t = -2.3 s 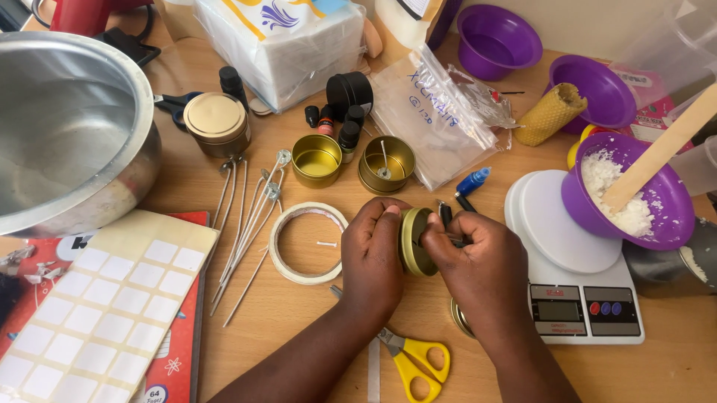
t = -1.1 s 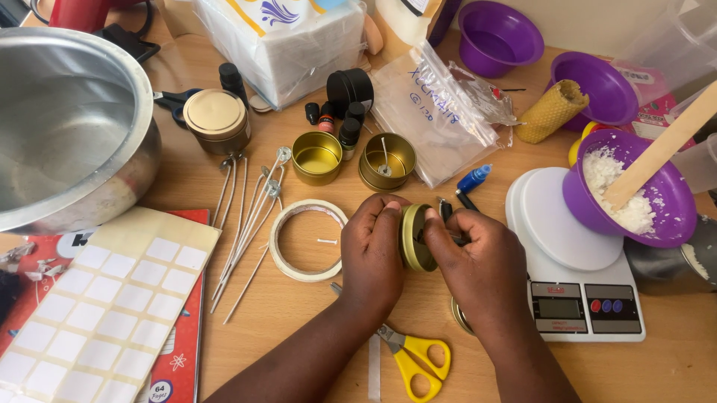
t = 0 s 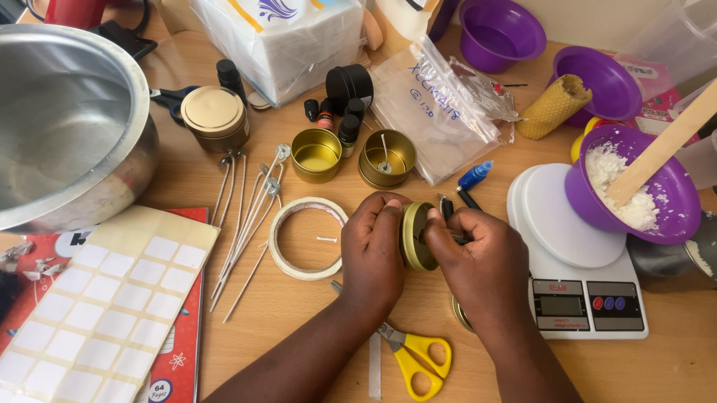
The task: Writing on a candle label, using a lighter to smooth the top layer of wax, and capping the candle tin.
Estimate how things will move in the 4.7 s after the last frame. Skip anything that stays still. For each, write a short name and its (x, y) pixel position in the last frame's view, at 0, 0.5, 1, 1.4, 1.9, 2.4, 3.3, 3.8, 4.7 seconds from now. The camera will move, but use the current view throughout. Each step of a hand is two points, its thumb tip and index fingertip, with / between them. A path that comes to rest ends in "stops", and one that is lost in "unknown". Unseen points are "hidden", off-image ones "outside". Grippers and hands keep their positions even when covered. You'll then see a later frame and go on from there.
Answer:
gold candle tin with white wax: (419, 236) (419, 236) (418, 236) (422, 236) (413, 238) (403, 233) (401, 220) (391, 216) (423, 224)
lighter with teal top: (458, 236) (454, 237) (456, 237) (503, 225) (507, 225) (497, 193) (439, 245) (470, 246) hidden
left hand: (390, 202)/(416, 211) (391, 204)/(417, 214) (393, 204)/(417, 213) (390, 199)/(418, 201) (396, 202)/(426, 218) (391, 196)/(432, 210) (368, 199)/(414, 168) (365, 189)/(420, 174) (342, 187)/(425, 193)
right hand: (437, 215)/(436, 246) (430, 215)/(437, 250) (436, 216)/(435, 250) (551, 204)/(483, 227) (560, 202)/(491, 222) (529, 205)/(494, 206) (422, 236)/(426, 232) (454, 220)/(449, 230) (515, 319)/(536, 295)

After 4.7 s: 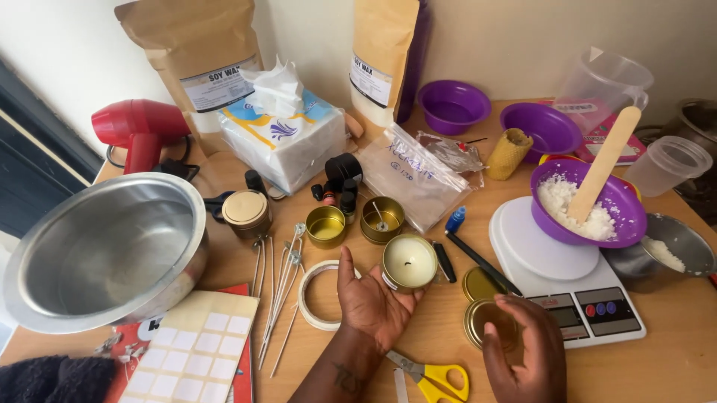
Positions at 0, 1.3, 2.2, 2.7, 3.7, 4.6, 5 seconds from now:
gold candle tin with white wax: (409, 263) (399, 261) (397, 258) (399, 262) (389, 257) (402, 267) (410, 274)
lighter with teal top: hidden (426, 274) (426, 274) (426, 274) (426, 274) (455, 235) (446, 259)
round gold tin lid: (488, 325) (479, 321) (477, 316) (479, 319) (461, 308) (446, 299) (446, 299)
left hand: (342, 246)/(406, 239) (339, 248)/(395, 233) (343, 243)/(396, 231) (347, 245)/(400, 234) (340, 244)/(391, 228) (384, 239)/(399, 239) (393, 246)/(407, 245)
right hand: (492, 325)/(501, 302) (456, 326)/(476, 292) (456, 317)/(471, 291) (459, 318)/(475, 294) (443, 315)/(451, 286) (468, 250)/(456, 250) (417, 252)/(467, 276)

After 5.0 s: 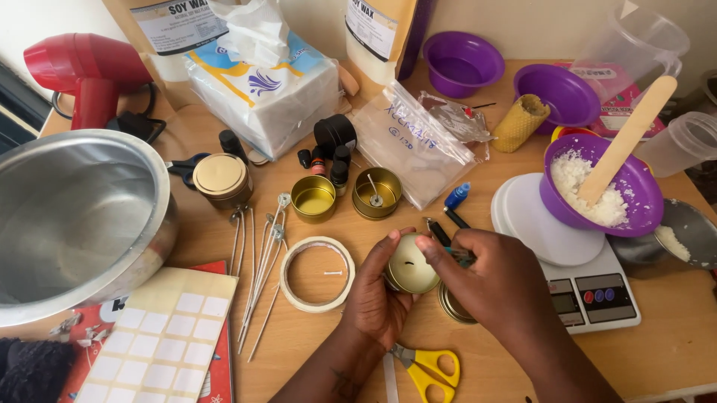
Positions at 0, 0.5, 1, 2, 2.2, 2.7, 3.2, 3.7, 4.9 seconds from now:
lighter with teal top: (457, 254) (440, 252) (440, 250) (435, 249) (424, 241) stops
left hand: (394, 232)/(410, 230) (383, 227)/(405, 231) stops
right hand: (422, 242)/(478, 272) (415, 242)/(464, 266) (416, 240)/(464, 264) (428, 220)/(454, 271) (403, 227)/(469, 250) (397, 234)/(440, 252) (400, 239)/(435, 245) (401, 234)/(440, 222) (406, 233)/(444, 220)

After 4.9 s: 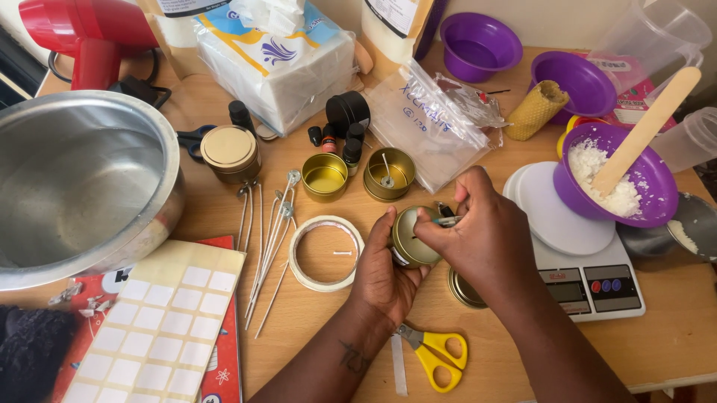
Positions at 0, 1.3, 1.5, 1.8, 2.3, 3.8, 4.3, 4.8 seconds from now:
gold candle tin with white wax: (416, 236) (433, 254) (429, 255) (428, 254) (426, 254) stops
lighter with teal top: (444, 221) (483, 224) (466, 235) (466, 244) (457, 246) stops
left hand: (396, 207)/(412, 215) (416, 212)/(419, 226) (409, 212)/(420, 224) (413, 214)/(413, 230) (412, 218)/(412, 231) (404, 218)/(405, 228) stops
right hand: (424, 213)/(464, 202) (473, 235)/(476, 224) (458, 230)/(453, 253) (433, 229)/(476, 264) (430, 238)/(470, 266) (424, 229)/(462, 266) (430, 233)/(464, 269) (427, 236)/(458, 271)

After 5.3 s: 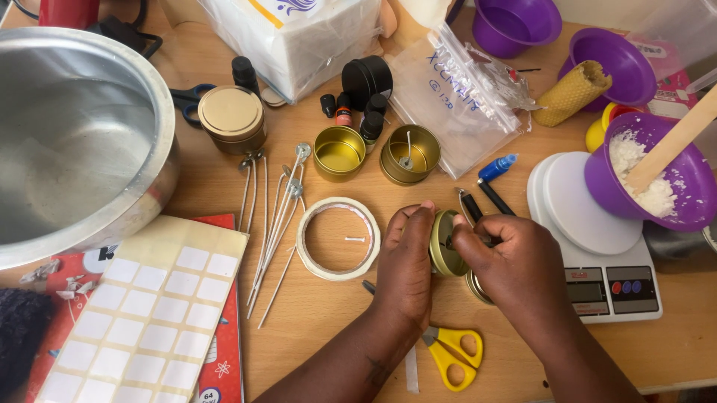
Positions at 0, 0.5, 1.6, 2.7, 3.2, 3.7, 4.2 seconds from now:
gold candle tin with white wax: (447, 243) (446, 242) (446, 241) (448, 228) (448, 232) (451, 237) (453, 239)
lighter with teal top: (485, 238) (484, 238) (464, 239) (619, 229) (548, 236) (582, 222) (640, 230)
left hand: (428, 205)/(429, 220) (428, 204)/(431, 215) (425, 203)/(430, 213) (417, 197)/(451, 201) (419, 198)/(449, 205) (422, 201)/(453, 207) (429, 202)/(465, 213)
right hand: (456, 224)/(491, 265) (456, 218)/(466, 261) (464, 219)/(471, 261) (612, 248)/(583, 221) (554, 244)/(529, 234) (591, 232)/(556, 192) (668, 216)/(620, 232)

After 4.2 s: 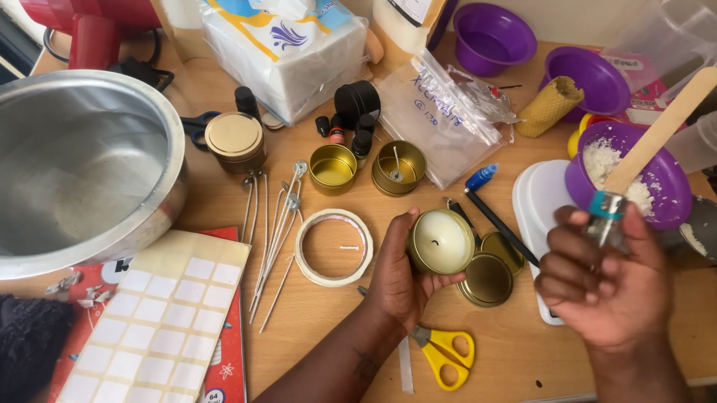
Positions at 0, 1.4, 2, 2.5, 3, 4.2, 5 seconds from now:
gold candle tin with white wax: (440, 242) (443, 244) (444, 243) (441, 240) (441, 239) (417, 225) (428, 233)
lighter with teal top: (603, 224) (490, 243) (476, 236) (474, 235) (479, 222) (451, 213) (451, 213)
round gold tin lid: (485, 279) (485, 279) (485, 279) (485, 279) (485, 279) (485, 279) (484, 295)
left hand: (415, 209)/(451, 218) (421, 212)/(441, 225) (424, 215)/(435, 225) (422, 212)/(439, 220) (419, 211)/(436, 217) (391, 199)/(442, 204) (400, 204)/(437, 208)
right hand: (625, 210)/(586, 227) (448, 231)/(511, 260) (446, 223)/(476, 222) (448, 226)/(487, 221) (483, 196)/(486, 211) (486, 254)/(490, 243) (463, 308)/(474, 267)

